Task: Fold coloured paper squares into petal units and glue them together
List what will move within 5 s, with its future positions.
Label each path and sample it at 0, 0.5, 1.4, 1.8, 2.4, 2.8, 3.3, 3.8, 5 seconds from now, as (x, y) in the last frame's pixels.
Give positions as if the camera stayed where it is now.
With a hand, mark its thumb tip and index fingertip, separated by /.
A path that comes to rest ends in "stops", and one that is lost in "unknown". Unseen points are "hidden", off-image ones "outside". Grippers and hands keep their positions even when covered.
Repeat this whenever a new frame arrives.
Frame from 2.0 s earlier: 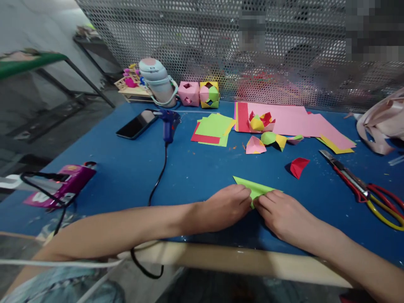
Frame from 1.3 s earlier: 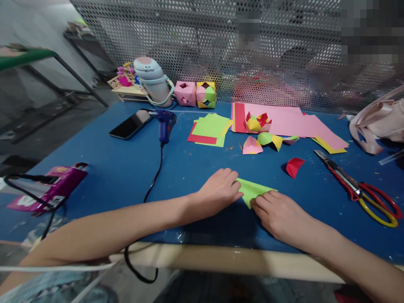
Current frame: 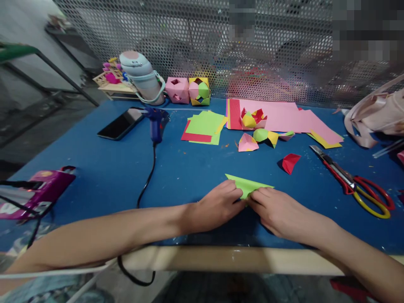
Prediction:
green paper square: (247, 186) (245, 188) (250, 189) (253, 190) (249, 190) (250, 189) (251, 187) (249, 172) (245, 192)
left hand: (245, 203)/(240, 206) (243, 206)/(238, 208) (240, 205)/(238, 207) (240, 206)/(241, 206) (239, 202)/(237, 194) (246, 210)/(237, 181) (243, 190)/(247, 177) (240, 169)/(237, 170) (227, 178)/(229, 182)
right hand: (258, 211)/(254, 211) (256, 185)/(250, 180) (272, 188)/(262, 187) (279, 182)/(274, 186) (266, 190)/(259, 191) (272, 186)/(267, 188) (258, 188)/(250, 181) (256, 173)/(256, 157) (256, 193)/(256, 197)

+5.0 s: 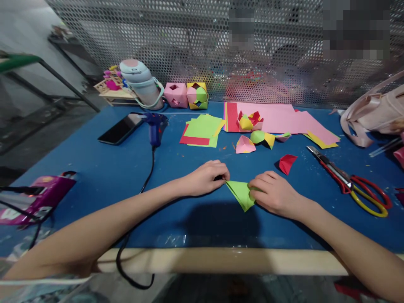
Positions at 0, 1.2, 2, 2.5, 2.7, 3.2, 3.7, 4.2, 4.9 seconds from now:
left hand: (225, 180)/(227, 184) (221, 181)/(231, 182) (239, 226)/(243, 220) (239, 230)/(242, 224) (240, 231)/(242, 223) (240, 230)/(239, 226) (242, 223)/(239, 221) (242, 206)/(244, 198) (240, 206)/(245, 182)
right hand: (254, 194)/(253, 198) (255, 208)/(257, 207) (256, 204)/(256, 206) (251, 192)/(239, 196) (243, 191)/(232, 194) (261, 189)/(246, 193) (282, 188)/(270, 192) (259, 195)/(247, 190) (282, 191)/(270, 185)

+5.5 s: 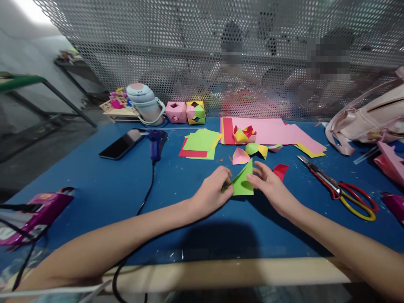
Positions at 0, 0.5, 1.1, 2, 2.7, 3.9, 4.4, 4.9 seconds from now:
green paper square: (244, 182) (242, 187) (241, 194) (243, 187) (240, 186) (240, 187) (239, 180) (239, 187)
left hand: (230, 184)/(228, 188) (229, 180)/(229, 177) (226, 187)/(235, 187) (233, 185)/(235, 183) (219, 169)/(223, 165) (233, 180)/(232, 175) (237, 185)/(238, 177) (236, 186)/(236, 177)
right hand: (247, 176)/(249, 161) (254, 188)/(245, 173) (250, 188)/(239, 180) (252, 177)/(249, 165) (259, 189)/(251, 194) (248, 180)/(248, 178) (246, 180)/(247, 176) (245, 184)/(247, 177)

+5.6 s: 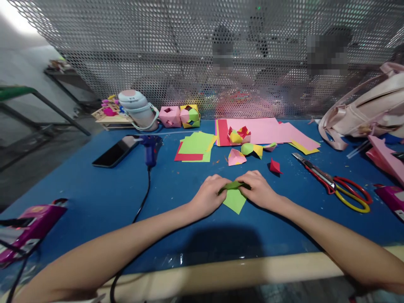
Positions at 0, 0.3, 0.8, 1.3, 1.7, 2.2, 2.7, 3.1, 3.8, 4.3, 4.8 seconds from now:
green paper square: (235, 197) (235, 200) (237, 198) (232, 186) (230, 188) (231, 188) (232, 190) (234, 191) (234, 197) (231, 198) (232, 203)
left hand: (225, 190)/(234, 188) (224, 193)/(234, 192) (230, 196)/(236, 191) (229, 182)/(229, 175) (228, 183)/(232, 174) (231, 188)/(232, 175) (230, 189)/(230, 182) (229, 188)/(231, 182) (231, 188)/(236, 194) (232, 188)/(232, 197) (232, 189)/(229, 198)
right hand: (242, 187)/(234, 185) (241, 188)/(232, 189) (246, 184)/(238, 179) (242, 181)/(242, 178) (242, 184)/(242, 186) (239, 184)/(237, 183) (238, 188)/(233, 184) (240, 184)/(236, 180) (238, 187)/(240, 191) (237, 192)/(237, 193) (239, 190)/(237, 194)

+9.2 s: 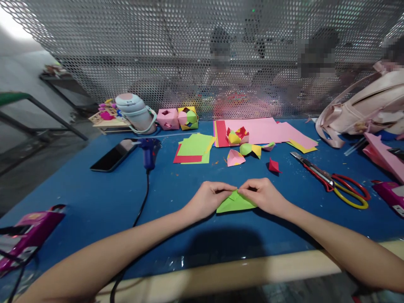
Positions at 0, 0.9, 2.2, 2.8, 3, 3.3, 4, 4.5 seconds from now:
left hand: (233, 192)/(239, 192) (232, 200)/(232, 203) (229, 193)/(223, 193) (233, 192)/(229, 191) (233, 191)/(230, 193) stops

